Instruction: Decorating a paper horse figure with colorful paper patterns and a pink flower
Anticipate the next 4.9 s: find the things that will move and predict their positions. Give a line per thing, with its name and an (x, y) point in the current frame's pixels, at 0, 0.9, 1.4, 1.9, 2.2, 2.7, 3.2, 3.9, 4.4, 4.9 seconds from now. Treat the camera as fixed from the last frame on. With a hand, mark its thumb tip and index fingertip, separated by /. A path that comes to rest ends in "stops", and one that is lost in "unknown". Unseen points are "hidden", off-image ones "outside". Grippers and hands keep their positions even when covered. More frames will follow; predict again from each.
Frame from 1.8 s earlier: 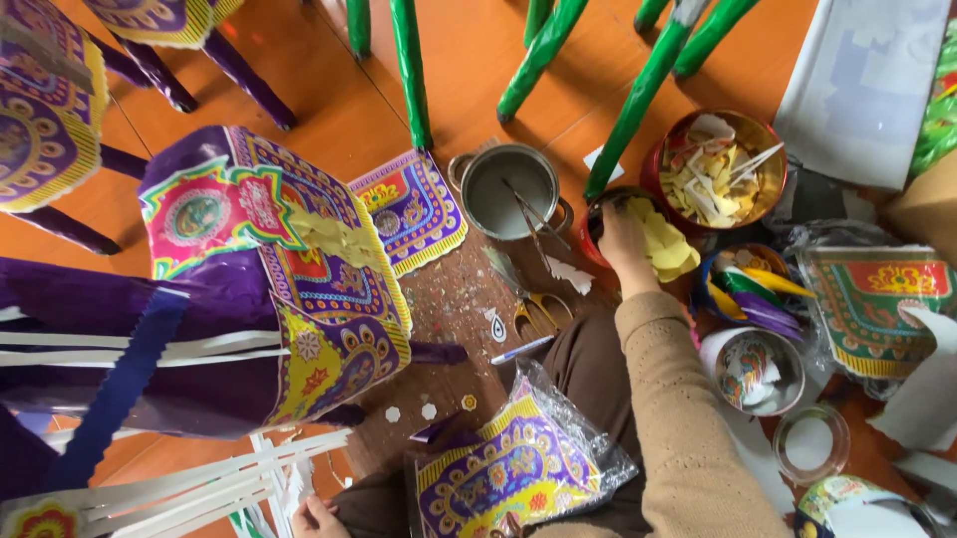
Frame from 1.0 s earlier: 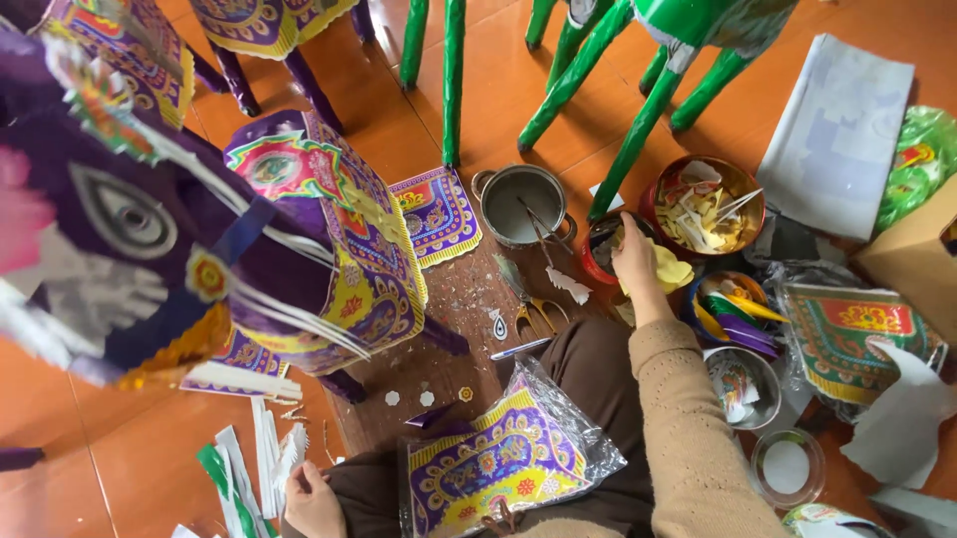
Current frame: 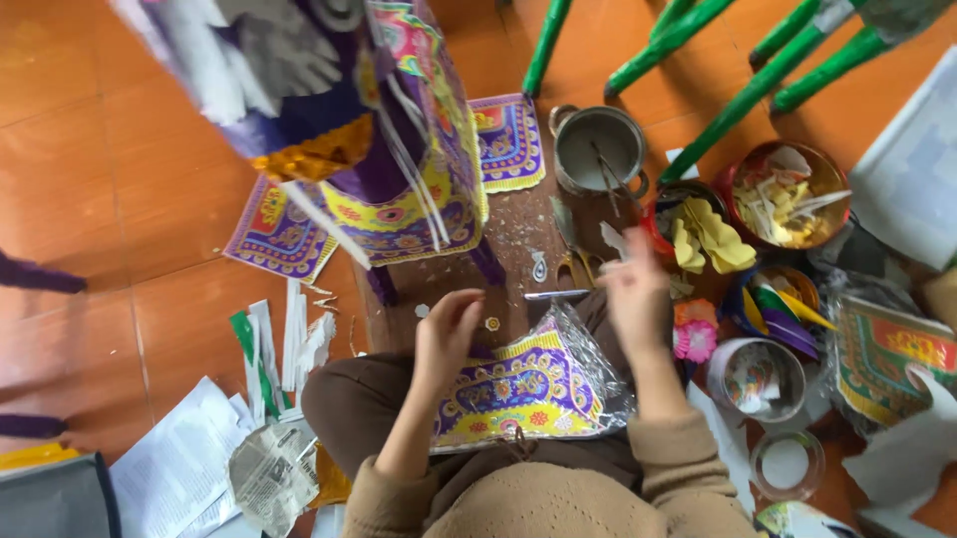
small silver foil disc: hidden hidden hidden hidden (690, 192) (526, 280) (457, 295) (448, 292) outside outside
left hand: (478, 308)/(481, 294) (499, 318)/(503, 317) (500, 320)/(505, 317) (504, 321)/(508, 320) (505, 318)/(511, 316) (520, 283)/(518, 270) (456, 295)/(447, 273) (420, 302)/(418, 262) (12, 134)/outside outside
right hand: (610, 271)/(633, 227) (668, 214)/(673, 179) (676, 206)/(711, 181) (663, 216)/(676, 183) (666, 204)/(699, 181) (527, 288)/(530, 271) (487, 310)/(458, 302) (460, 287)/(460, 285) outside outside

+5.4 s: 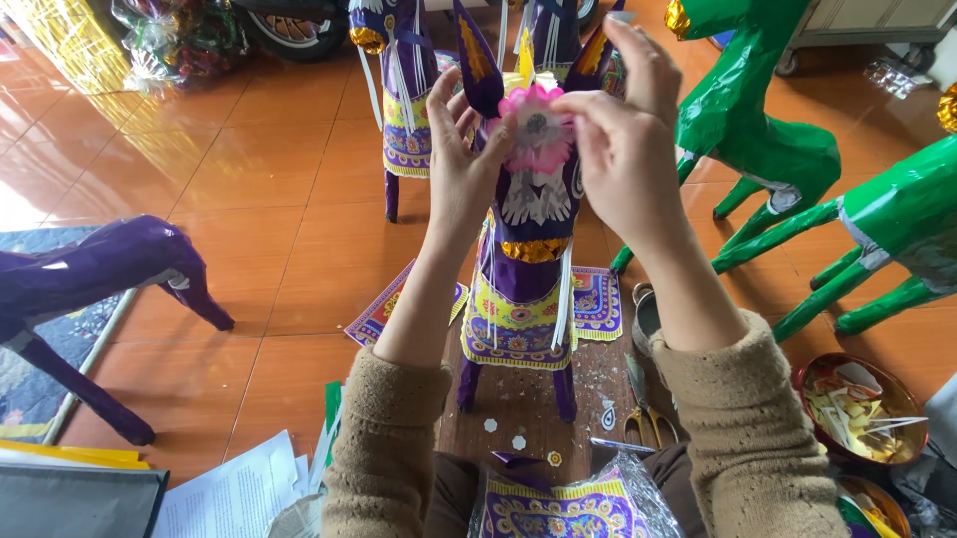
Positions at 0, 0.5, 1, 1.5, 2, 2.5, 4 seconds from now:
decorated purple paper horse with pink flower: (526, 266) (526, 266) (526, 266) (526, 266) (526, 266) (526, 266) (428, 273)
left hand: (514, 119)/(460, 72) (539, 120)/(453, 59) (538, 122)/(457, 61) (512, 121)/(457, 78) (500, 141)/(460, 93) (432, 178)/(417, 149) (417, 398)/(396, 385)
right hand: (580, 106)/(555, 106) (577, 121)/(548, 116) (582, 119)/(553, 120) (576, 126)/(545, 114) (598, 148)/(573, 129) (669, 200)/(643, 181) (490, 398)/(503, 385)

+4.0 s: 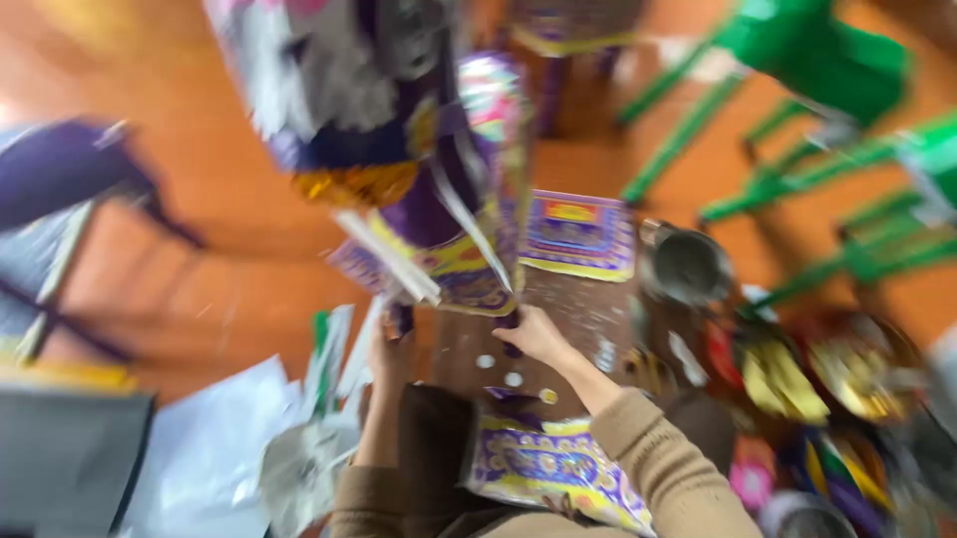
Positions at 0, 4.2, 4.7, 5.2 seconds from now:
decorated purple paper horse with pink flower: (426, 194) (243, 124) stops
plain purple paper horse: (52, 172) hidden hidden (137, 195)
purple patterned paper saddle panel: (576, 235) (541, 262) (533, 309) (533, 309)
purple patterned paper saddle panel: (359, 265) (359, 265) (359, 265) (426, 225)
right hand: (491, 336)/(505, 322) (524, 339)/(532, 311) (445, 307)/(438, 292) (450, 290)/(444, 283)

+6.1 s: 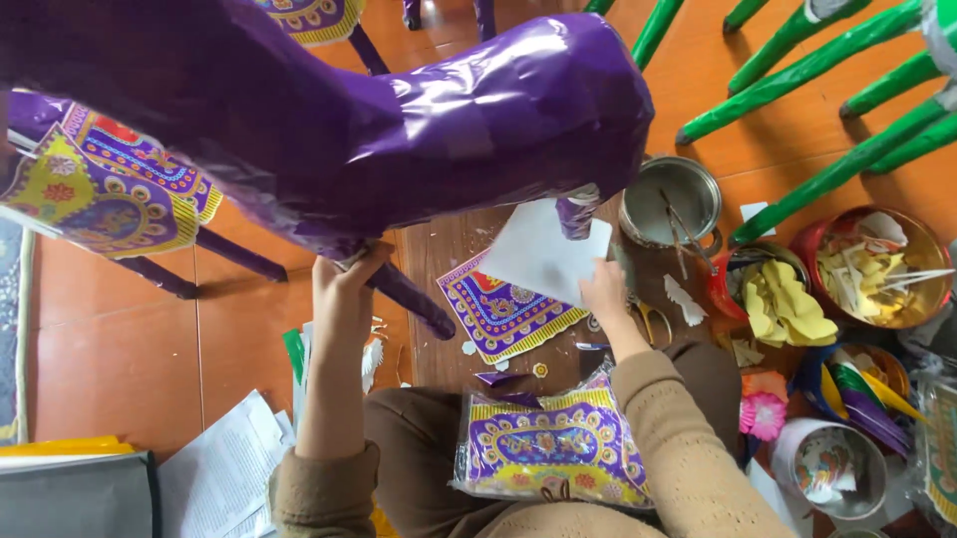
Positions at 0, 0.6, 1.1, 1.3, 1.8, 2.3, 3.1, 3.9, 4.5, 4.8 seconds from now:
plain purple paper horse: (381, 149) (340, 169) (280, 191) (262, 201) (309, 225) (373, 214) (471, 175) (515, 169) (503, 167) (502, 163)
purple patterned paper saddle panel: (546, 251) (512, 233) (521, 238) (505, 234) (519, 283) (516, 312) stops
thin wooden glue brush: (682, 227) (682, 227) (682, 227) (682, 227) (682, 227) (682, 227) hidden hidden (658, 253) (690, 146)
left hand: (386, 251)/(362, 241) (353, 261)/(327, 253) (314, 289)/(295, 288) (300, 307)/(279, 305) (336, 328)/(311, 320) (370, 318)/(341, 297) (457, 265)/(433, 243) (483, 252)/(472, 250) (465, 255)/(461, 246) (475, 249)/(467, 237)
right hand: (583, 279)/(587, 267) (523, 275)/(517, 261) (499, 279)/(506, 271) (497, 262)/(497, 266) (503, 337)/(512, 329) (539, 317)/(541, 319) (579, 324)/(598, 306) (676, 270)/(669, 253) (654, 259)/(644, 251) (685, 234)/(673, 222)

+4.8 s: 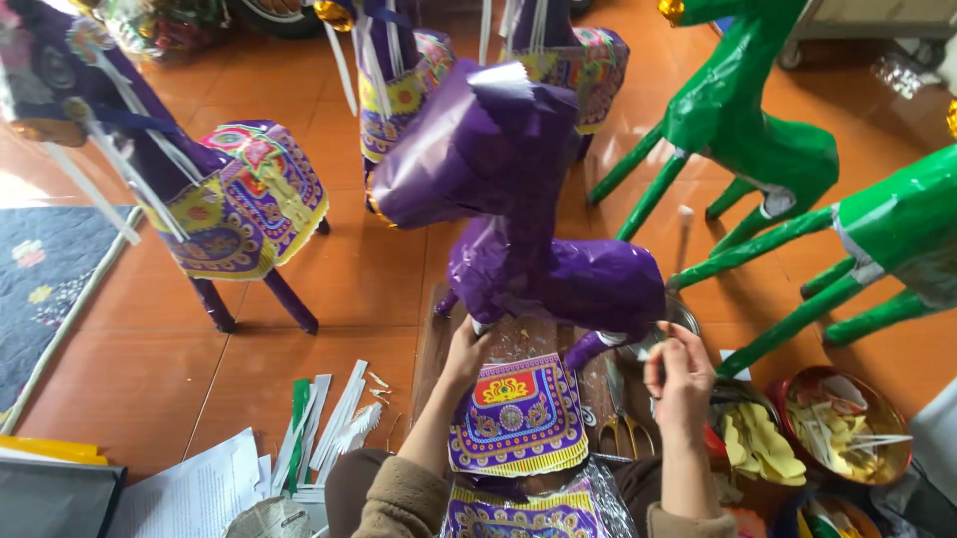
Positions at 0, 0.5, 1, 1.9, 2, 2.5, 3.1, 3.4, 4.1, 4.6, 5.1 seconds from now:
thin wooden glue brush: (676, 284) (553, 243) (535, 261) (643, 348) (644, 350) (502, 350) (662, 360) (670, 350) (667, 365) stops
left hand: (497, 330)/(493, 320) (507, 328)/(491, 304) (502, 328)/(484, 298) (501, 333)/(489, 321) (501, 331)/(489, 323) (498, 332)/(487, 319) (499, 333)/(480, 308) (472, 370)/(433, 334) (501, 502)/(491, 453) (503, 504)/(504, 473) (504, 502)/(504, 470)
right hand: (667, 340)/(658, 329) (567, 321)/(559, 299) (555, 315)/(554, 300) (624, 386)/(625, 381) (636, 385)/(634, 381) (505, 372)/(505, 372) (671, 385)/(666, 374) (674, 370)/(674, 374) (599, 439)/(587, 423) (570, 425)/(559, 428) (588, 439)/(580, 439)

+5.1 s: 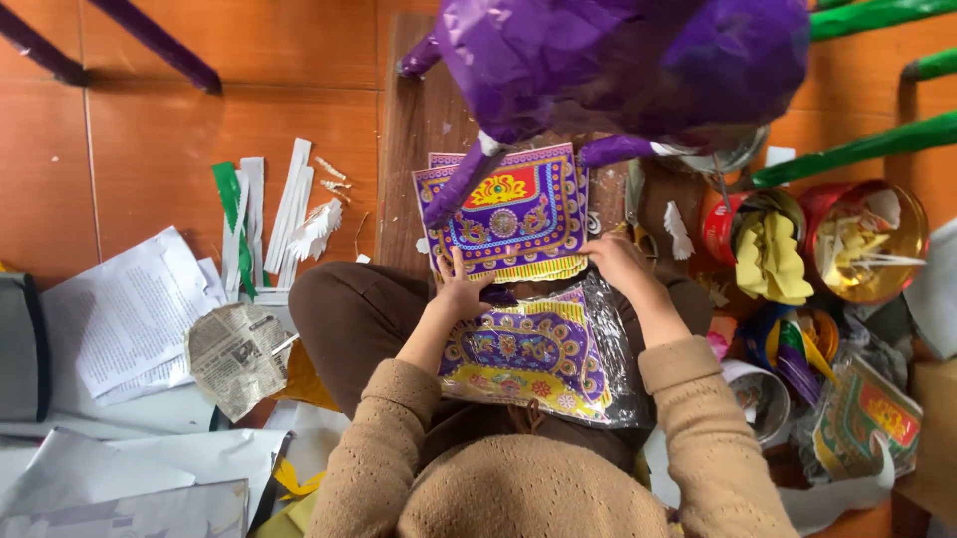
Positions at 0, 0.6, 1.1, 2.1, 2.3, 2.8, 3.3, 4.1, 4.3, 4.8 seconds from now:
yellow scalloped paper cutout: hidden hidden (781, 255) (777, 258) (776, 257) (638, 279) (513, 272) (509, 240) (509, 240) (515, 233)
left hand: (492, 310)/(491, 277) (493, 296)/(492, 268) (407, 278)/(404, 261) (406, 280)/(405, 272) (404, 279)/(403, 272) (552, 303)/(549, 260) (513, 233)/(510, 239) (511, 225)/(516, 191) stops
right hand: (591, 254)/(581, 252) (751, 199)/(750, 188) (785, 262)/(792, 264) (794, 276)/(788, 272) (802, 273)/(800, 266) (663, 282)/(661, 271) (523, 274)/(522, 263) (513, 229)/(520, 228) (523, 232)/(521, 228) (516, 276)/(513, 262)

